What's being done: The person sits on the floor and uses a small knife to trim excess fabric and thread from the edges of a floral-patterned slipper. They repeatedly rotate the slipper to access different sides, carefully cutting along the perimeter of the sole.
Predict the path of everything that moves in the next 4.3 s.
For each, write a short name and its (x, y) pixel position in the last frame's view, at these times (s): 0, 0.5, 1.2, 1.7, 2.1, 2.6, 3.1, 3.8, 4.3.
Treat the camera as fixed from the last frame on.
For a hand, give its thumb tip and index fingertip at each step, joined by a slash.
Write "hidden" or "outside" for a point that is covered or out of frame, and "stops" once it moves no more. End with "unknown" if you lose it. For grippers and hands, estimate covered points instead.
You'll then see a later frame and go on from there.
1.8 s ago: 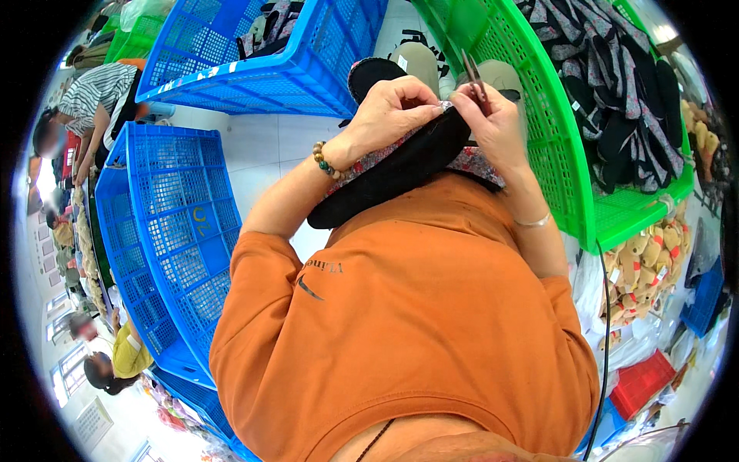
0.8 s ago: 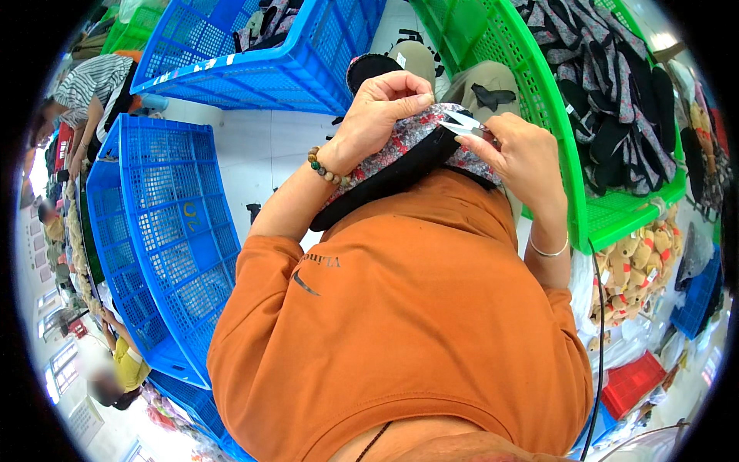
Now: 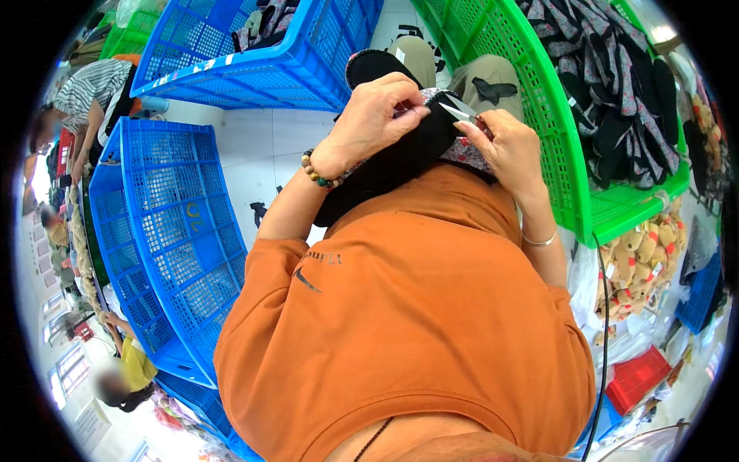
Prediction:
small metal thread snips: (469, 117) (450, 132) (495, 112) (460, 58) (469, 65) (419, 92) (439, 81) (429, 125) (451, 120)
floral slipper with black sole: (390, 159) (386, 155) (385, 149) (361, 133) (353, 130) (358, 136) (363, 136) (364, 65) (363, 60)
floral slipper with black sole: (372, 66) (372, 66) (372, 66) (372, 66) (372, 66) (372, 66) (372, 66) (379, 150) (407, 128)
left hand: (423, 112)/(418, 101) (410, 107)/(409, 110) (399, 129)/(408, 92) (349, 90)/(380, 76) (341, 80)/(393, 70) (353, 80)/(405, 85) (355, 79)/(415, 85) (322, 23)/(346, 16) (286, 11)/(304, 2)
right hand: (463, 127)/(482, 126) (445, 146)/(468, 139) (476, 124)/(487, 126) (436, 78)/(437, 88) (446, 79)/(445, 87) (410, 105)/(431, 92) (424, 92)/(436, 86) (404, 160)/(416, 87) (433, 126)/(429, 113)

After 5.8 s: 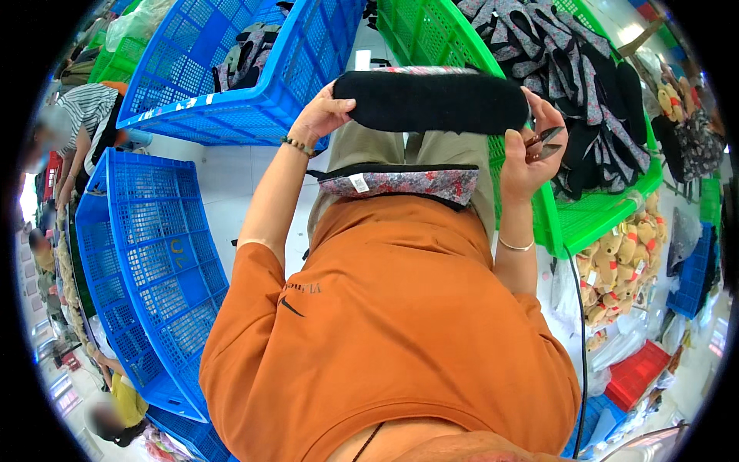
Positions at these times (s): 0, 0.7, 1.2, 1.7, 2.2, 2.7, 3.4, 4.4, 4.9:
small metal thread snips: (540, 143) (445, 115) (448, 132) (459, 131) (485, 132) (473, 145) (467, 150) (498, 140) (447, 175)
floral slipper with black sole: (431, 100) (423, 121) (410, 125) (428, 126) (438, 124) (450, 110) (441, 169) (428, 188) (353, 210)
left hand: (354, 101)/(364, 77) (416, 147)/(426, 104) (407, 142)/(412, 121) (414, 161)/(410, 92) (389, 109)/(387, 100) (428, 96)/(431, 80) (432, 145)/(434, 138) (423, 166)/(424, 135) (380, 184)/(388, 174)
right hand: (500, 123)/(539, 98) (425, 122)/(443, 111) (426, 137)/(436, 116) (426, 128)/(445, 116) (447, 119)/(470, 113) (440, 128)/(460, 136) (447, 171)/(450, 132) (434, 151)/(439, 135) (412, 184)/(409, 177)

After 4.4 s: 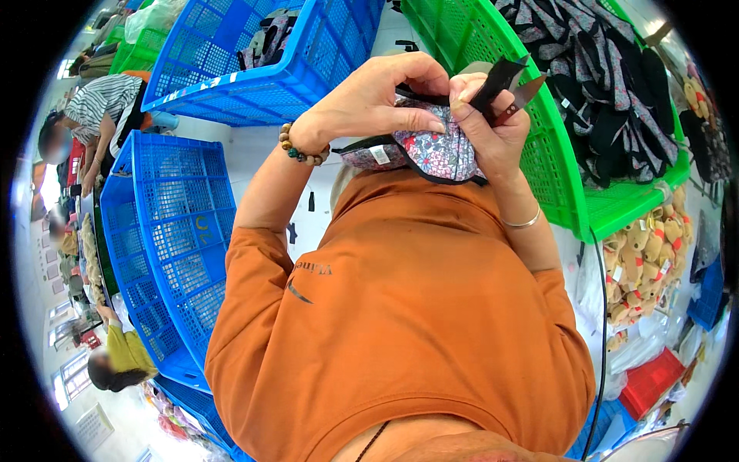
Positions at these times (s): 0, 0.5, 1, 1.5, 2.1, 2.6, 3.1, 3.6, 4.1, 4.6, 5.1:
small metal thread snips: (514, 102) (465, 140) (451, 136) (438, 132) (459, 91) (506, 71) (501, 71) (515, 78) (481, 118) (505, 124) (494, 96)
floral slipper with black sole: (439, 141) (370, 167) (370, 164) (368, 162) (373, 159) (407, 111) (435, 101) (443, 125) (430, 127) (451, 127) (442, 130)
left hand: (439, 128)/(439, 98) (397, 149)/(406, 140) (405, 148)/(416, 139) (410, 157)/(414, 146) (415, 151)/(419, 135) (427, 85)/(456, 80) (461, 112)/(468, 119) (460, 107)/(465, 112) (416, 88)/(429, 98) (470, 84)/(481, 91) (447, 86)/(453, 94)
right hand: (449, 112)/(453, 96) (429, 150)/(425, 141) (466, 187)/(465, 179) (422, 152)/(437, 140) (453, 102)/(451, 115) (470, 85)/(467, 90) (479, 79)/(480, 87) (500, 85)/(494, 93) (477, 127)/(495, 127) (489, 136)/(511, 131) (479, 107)/(485, 117)

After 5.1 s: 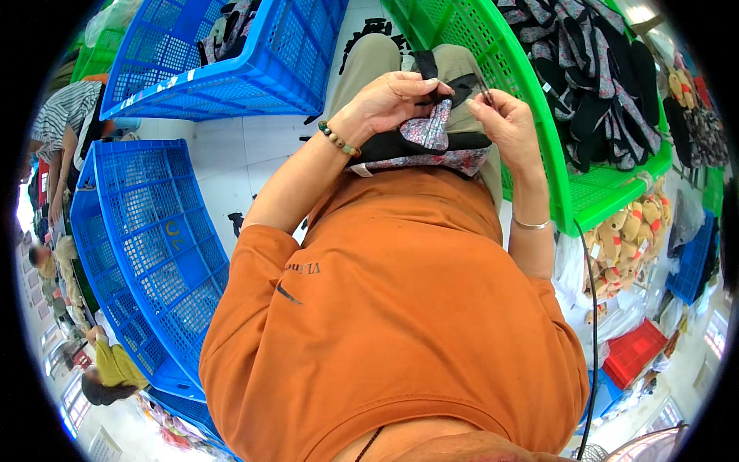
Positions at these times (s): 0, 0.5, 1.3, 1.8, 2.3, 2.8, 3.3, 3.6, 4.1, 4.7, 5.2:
small metal thread snips: (485, 92) (449, 85) (487, 81) (542, 88) (491, 135) (484, 126) (487, 126) (481, 129) (475, 109) (481, 121) (474, 124)
floral slipper with black sole: (425, 127) (425, 127) (439, 136) (446, 139) (444, 143) (445, 145) (449, 146) (448, 147) (437, 143) (433, 134) (437, 149)
left hand: (431, 79)/(438, 88) (421, 82)/(440, 77) (457, 120)/(462, 110) (463, 108)/(467, 112) (455, 101)/(458, 109) (466, 104)/(474, 110) (472, 107)/(469, 118) (468, 98)/(471, 108) (439, 77)/(446, 84) (419, 109)/(425, 101) (438, 141)/(440, 133)
right hand: (468, 104)/(474, 115) (432, 94)/(439, 88) (469, 98)/(473, 102) (533, 93)/(526, 94) (486, 146)/(511, 145) (484, 138)/(508, 139) (488, 139)/(511, 136) (490, 139)/(512, 141) (452, 122)/(455, 113) (456, 136)/(461, 117) (455, 142)/(462, 123)

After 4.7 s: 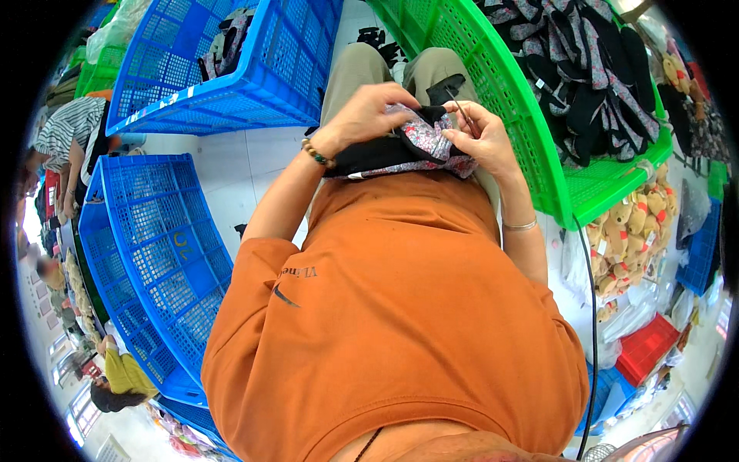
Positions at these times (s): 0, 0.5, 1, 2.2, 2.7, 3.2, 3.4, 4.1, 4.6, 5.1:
small metal thread snips: (466, 118) (459, 121) (510, 107) (440, 95) (443, 101) (432, 124) (431, 117) (432, 122) (449, 76) (444, 88)
floral slipper with black sole: (420, 134) (425, 149) (413, 153) (375, 149) (361, 120) (360, 124) (375, 139) (370, 136) (352, 152) (361, 146)
left hand: (406, 112)/(411, 103) (426, 141)/(429, 133) (425, 127)/(436, 117) (378, 130)/(384, 115) (403, 113)/(404, 97) (394, 132)/(402, 112) (407, 128)/(412, 119) (418, 116)/(431, 113) (403, 80)/(430, 61) (389, 88)/(407, 76)
right hand: (443, 134)/(446, 116) (441, 140)/(447, 121) (461, 118)/(487, 122) (414, 113)/(416, 109) (418, 107)/(441, 107) (415, 131)/(423, 113) (421, 125)/(428, 111) (433, 133)/(445, 116) (441, 91)/(458, 68) (424, 98)/(424, 85)

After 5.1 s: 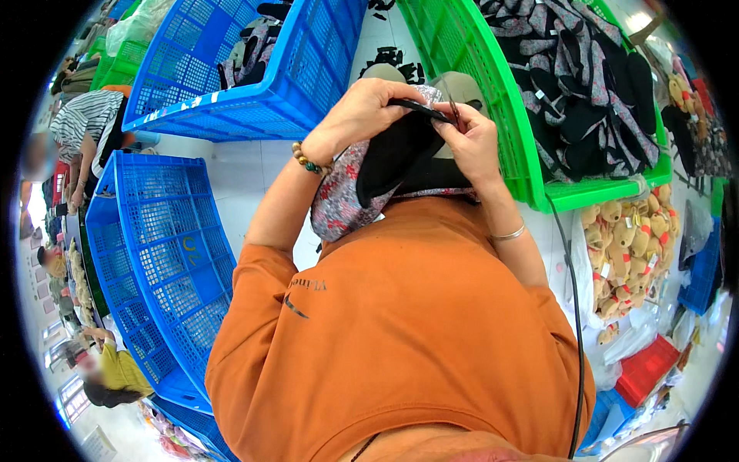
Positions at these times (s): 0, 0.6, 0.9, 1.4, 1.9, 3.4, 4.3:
small metal thread snips: (455, 113) (442, 114) (444, 116) (440, 119) (429, 119) (426, 135) (408, 139)
floral slipper with black sole: (375, 164) (365, 184) (367, 185) (368, 186) (365, 189) (359, 199) (357, 200)
left hand: (404, 111)/(421, 100) (394, 136)/(410, 130) (392, 143)/(400, 133) (400, 129)/(405, 128) (396, 129)/(397, 124) (377, 146)/(382, 143) (377, 144)/(386, 139)
right hand: (436, 122)/(436, 109) (426, 138)/(422, 132) (427, 136)/(423, 132) (423, 137)/(420, 131) (416, 136)/(412, 135) (409, 143)/(415, 138) (407, 149)/(426, 140)

